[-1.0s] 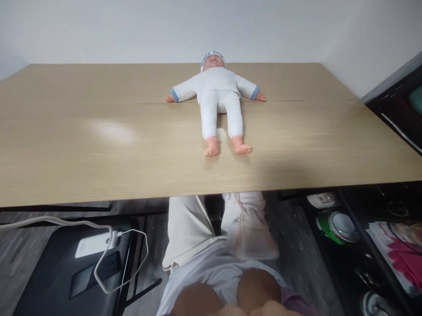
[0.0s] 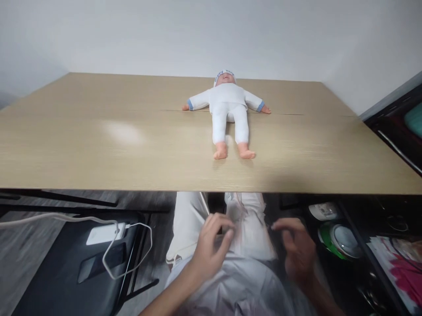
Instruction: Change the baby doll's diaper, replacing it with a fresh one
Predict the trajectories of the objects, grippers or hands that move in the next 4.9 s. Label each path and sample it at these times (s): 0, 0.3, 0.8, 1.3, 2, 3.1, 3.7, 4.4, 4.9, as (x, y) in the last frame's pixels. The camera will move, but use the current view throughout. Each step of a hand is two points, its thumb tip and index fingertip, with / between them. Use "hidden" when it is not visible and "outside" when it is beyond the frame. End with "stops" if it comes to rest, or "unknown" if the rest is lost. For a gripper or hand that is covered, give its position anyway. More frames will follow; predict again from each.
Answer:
baby doll in white outfit: (228, 104) (228, 104) (228, 104) (228, 104) (228, 104) (228, 104) (229, 93) (234, 82) (227, 90)
white diaper with orange print: (249, 226) (248, 224) (276, 285) (233, 210) (234, 196) (232, 188) (233, 183) (227, 152) (224, 133)
left hand: (230, 228)/(232, 226) (247, 215)/(241, 218) outside/(262, 264) (228, 215)/(222, 212) (214, 222)/(221, 209) (233, 148)/(242, 149) (245, 110)/(247, 98) (243, 79)/(245, 67) (242, 93)/(241, 80)
right hand: (285, 234)/(275, 226) (261, 220)/(261, 216) (292, 303)/(273, 255) (240, 221)/(241, 214) (227, 186)/(220, 170) (225, 185)/(217, 165) (217, 158)/(211, 143) unknown

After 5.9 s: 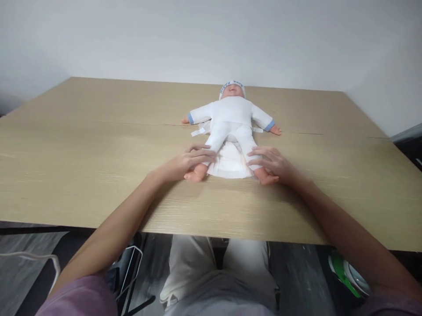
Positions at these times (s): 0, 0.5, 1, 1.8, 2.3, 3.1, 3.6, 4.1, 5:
baby doll in white outfit: (231, 120) (232, 121) (232, 141) stops
white diaper with orange print: (230, 159) (230, 159) (230, 160) (233, 125) (231, 131) (232, 150) stops
left hand: (200, 169)/(217, 163) (203, 168)/(217, 165) (217, 171)/(216, 164) (224, 102)/(216, 110) unknown
right hand: (263, 166)/(248, 166) (262, 162)/(250, 166) (245, 176)/(241, 162) (250, 107)/(247, 113) (243, 115)/(241, 117) (263, 139)/(263, 143) (258, 151)/(266, 152) (265, 142)/(268, 151) (252, 154)/(247, 139)

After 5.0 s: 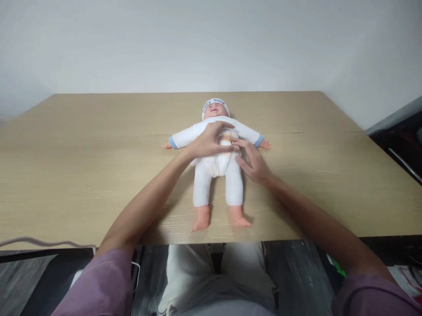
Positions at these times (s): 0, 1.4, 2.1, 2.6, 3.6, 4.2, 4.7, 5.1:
left hand: (237, 148)/(235, 129) (199, 134)/(193, 147) (206, 136)/(201, 140) (205, 152)/(205, 152) (215, 171)/(205, 175) (212, 170)/(209, 171) (214, 169)/(200, 159) (214, 168)/(208, 165)
right hand: (237, 158)/(231, 144) (198, 149)/(206, 146) (209, 137)/(214, 139) (224, 154)/(221, 153) (225, 174)/(225, 173) (224, 179)/(222, 172) (228, 167)/(235, 162) (228, 166)/(230, 169)

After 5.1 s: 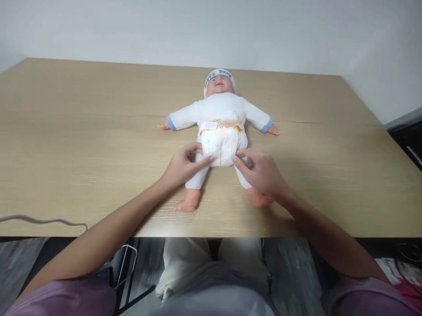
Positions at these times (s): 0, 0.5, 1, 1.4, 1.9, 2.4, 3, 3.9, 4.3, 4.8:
baby doll in white outfit: (222, 126) (222, 126) (222, 126) (222, 126) (222, 126) (222, 125) (222, 126) (239, 194) outside outside
white diaper with orange print: (222, 143) (221, 142) (222, 142) (221, 142) (223, 141) (223, 141) (223, 141) (244, 206) outside outside
left hand: (216, 158)/(209, 154) (211, 147)/(209, 153) (209, 146)/(207, 152) (208, 147)/(206, 152) (199, 159)/(203, 150) (201, 123)/(193, 106) (195, 121)/(188, 112) (200, 185)/(187, 177) outside outside
right hand: (233, 156)/(235, 159) (231, 152)/(237, 161) (233, 152)/(235, 159) (234, 154)/(236, 158) (243, 173)/(240, 158) (249, 120)/(250, 106) (248, 120)/(249, 112) (260, 164)/(255, 149) (276, 292)/(253, 269) (255, 292)/(245, 275)

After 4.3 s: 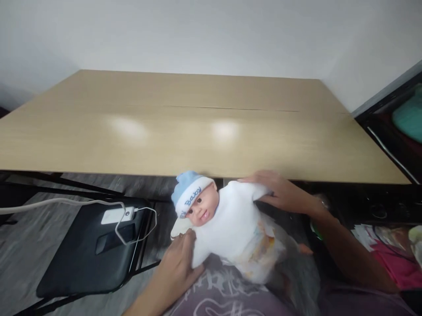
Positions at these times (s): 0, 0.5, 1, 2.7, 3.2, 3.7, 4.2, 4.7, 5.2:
baby doll in white outfit: (241, 233) (230, 241) (231, 239) (226, 241) (218, 248) (219, 246) (218, 246) (219, 245) (219, 252)
white diaper with orange print: (262, 250) (248, 247) (253, 248) hidden hidden (237, 192) (238, 192) stops
left hand: (196, 255)/(198, 236) (198, 260)/(191, 242) (243, 240)/(244, 234) (273, 250)/(271, 228) (264, 281)/(270, 254) (268, 288)/(264, 258) (270, 287)/(262, 255) (270, 287)/(262, 255) (260, 291)/(266, 268)
right hand: (253, 194)/(239, 181) (244, 216)/(237, 211) (247, 211)/(246, 216) unknown

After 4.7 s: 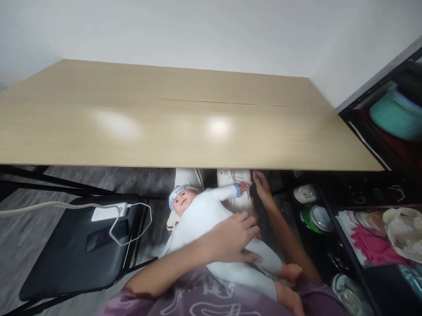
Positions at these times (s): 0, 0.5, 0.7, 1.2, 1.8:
baby doll in white outfit: (214, 231) (214, 236) (215, 237) (216, 239) (239, 185)
left hand: (263, 266)/(255, 239) (254, 268)/(259, 248) (198, 254)/(200, 248) (188, 246)/(176, 226) (202, 182)/(201, 159)
right hand: (253, 173)/(250, 173) (222, 197)/(218, 194) (215, 198)/(213, 194) (222, 197)/(215, 188) (260, 166)/(260, 157)

